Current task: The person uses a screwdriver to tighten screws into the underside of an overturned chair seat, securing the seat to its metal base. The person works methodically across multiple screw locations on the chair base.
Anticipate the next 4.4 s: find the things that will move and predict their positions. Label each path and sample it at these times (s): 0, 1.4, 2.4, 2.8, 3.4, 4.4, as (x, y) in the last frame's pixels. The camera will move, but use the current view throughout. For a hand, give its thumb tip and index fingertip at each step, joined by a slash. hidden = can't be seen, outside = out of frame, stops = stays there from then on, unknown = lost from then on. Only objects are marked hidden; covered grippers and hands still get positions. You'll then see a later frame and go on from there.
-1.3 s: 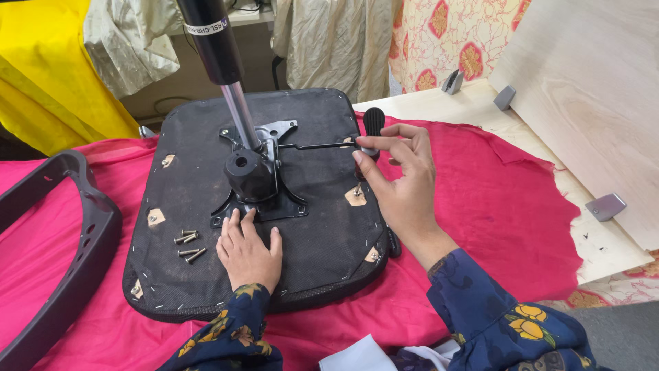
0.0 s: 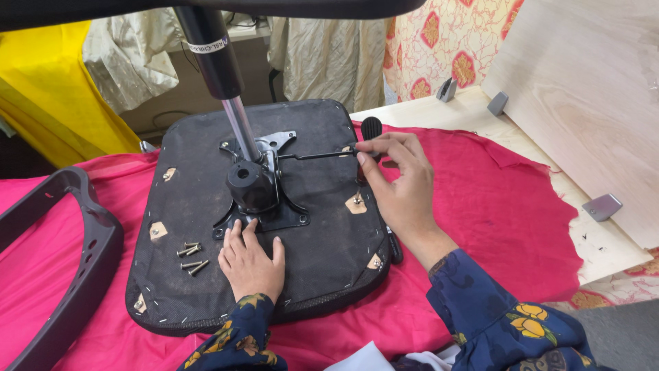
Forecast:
red and black screwdriver: (362, 170) (368, 163) (368, 157) (370, 163) (370, 158) (369, 147)
short metal screw: (357, 200) (357, 200) (364, 193) (362, 194) (361, 191) (362, 188)
left hand: (277, 240)/(251, 220) (279, 239)/(255, 220) (358, 203)/(357, 190) (362, 201)/(359, 194) (361, 202)/(360, 195) (365, 198)/(354, 198)
right hand: (363, 156)/(363, 146) (374, 144)/(373, 128) (368, 143)/(367, 127) (369, 145)/(371, 131) (375, 135)/(374, 125) (354, 147)/(356, 134)

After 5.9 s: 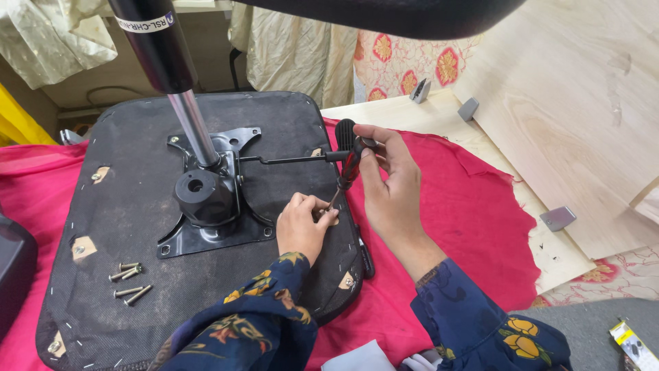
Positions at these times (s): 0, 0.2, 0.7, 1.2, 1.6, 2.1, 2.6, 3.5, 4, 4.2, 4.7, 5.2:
red and black screwdriver: (349, 172) (344, 176) (342, 175) (342, 178) (339, 178) (340, 182) (341, 183) (388, 177) (370, 197) (362, 207) (355, 227) (308, 265)
short metal screw: (328, 210) (328, 210) (329, 212) (328, 214) (328, 214) (329, 212) (327, 212) (329, 212) (328, 214) (328, 214) (301, 259) (211, 288)
left hand: (336, 212)/(325, 211) (339, 207)/(322, 210) (329, 214)/(328, 205) (331, 215)/(327, 209) (332, 216)/(325, 215) (334, 214)/(330, 208) (335, 213)/(330, 204) (342, 212)/(321, 216) (336, 216)/(328, 211) (335, 215)/(326, 213) (304, 254)/(303, 244) (165, 289)/(153, 293)
right hand: (364, 149)/(359, 131) (346, 153)/(349, 140) (348, 155)/(347, 135) (350, 154)/(348, 137) (351, 154)/(348, 135) (345, 161)/(340, 151) (344, 159)/(345, 149) (418, 158)/(431, 150) (383, 204)/(375, 190) (370, 216)/(361, 191) (354, 242)/(344, 218) (307, 274)/(299, 263)

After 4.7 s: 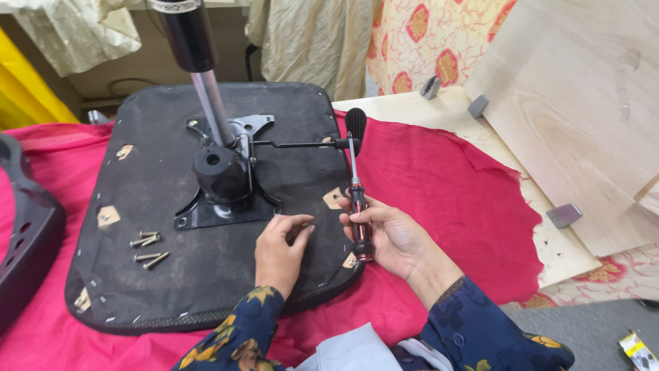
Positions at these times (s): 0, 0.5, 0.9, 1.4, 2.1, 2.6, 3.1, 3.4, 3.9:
red and black screwdriver: (358, 204) (313, 238) (314, 245) (366, 218) (381, 240) stops
short metal screw: (307, 226) (226, 246) (159, 262) (175, 239) stops
left hand: (310, 228)/(310, 220) (183, 253)/(171, 256) (170, 250)/(167, 250) (332, 263)/(309, 225) (352, 261)/(346, 255) (352, 263)/(347, 257) (350, 265)/(344, 256) (358, 268)/(325, 222) (353, 277)/(319, 221)
right hand: (357, 217)/(348, 196) (312, 246)/(305, 236) (317, 249)/(309, 239) (367, 205)/(380, 188) (378, 220)/(392, 205) (367, 212)/(372, 198) (382, 215)/(397, 202) (401, 206)/(408, 192) (392, 212)/(394, 197)

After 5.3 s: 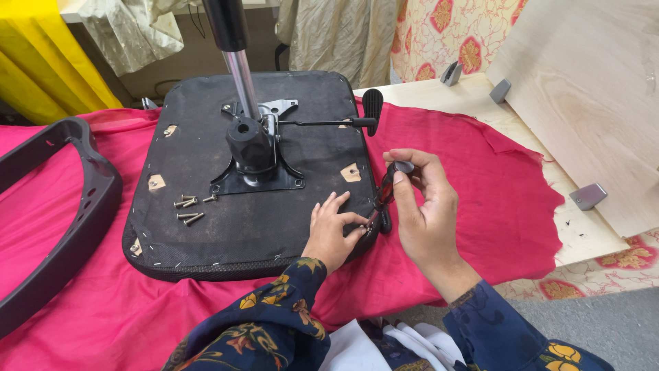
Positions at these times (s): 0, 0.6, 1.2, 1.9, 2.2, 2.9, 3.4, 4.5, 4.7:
right hand: (400, 170)/(395, 155) (405, 167)/(399, 150) (394, 166)/(385, 151) (395, 166)/(386, 151) (379, 168)/(380, 157) (384, 170)/(384, 157) (375, 173)/(378, 161) (394, 166)/(386, 154) (378, 171)/(380, 160)

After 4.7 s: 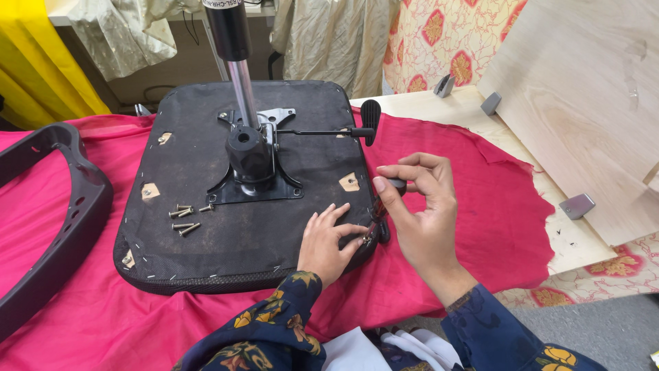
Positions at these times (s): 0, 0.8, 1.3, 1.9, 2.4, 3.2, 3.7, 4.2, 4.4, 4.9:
right hand: (381, 181)/(383, 171) (380, 180)/(381, 167) (385, 180)/(389, 168) (384, 178)/(388, 163) (398, 176)/(388, 161) (387, 184)/(389, 169) (402, 184)/(402, 169) (403, 178)/(396, 158) (387, 177)/(387, 165) (386, 178)/(390, 164)

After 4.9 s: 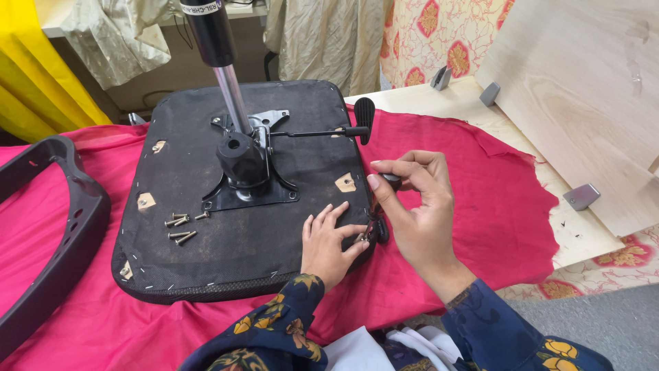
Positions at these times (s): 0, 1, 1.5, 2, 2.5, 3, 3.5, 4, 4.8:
right hand: (376, 179)/(379, 165) (394, 176)/(381, 162) (398, 176)/(388, 156) (387, 173)/(384, 157) (378, 178)/(373, 165) (368, 182)/(372, 173) (370, 184)/(375, 171) (390, 176)/(379, 162) (368, 184)/(369, 174)

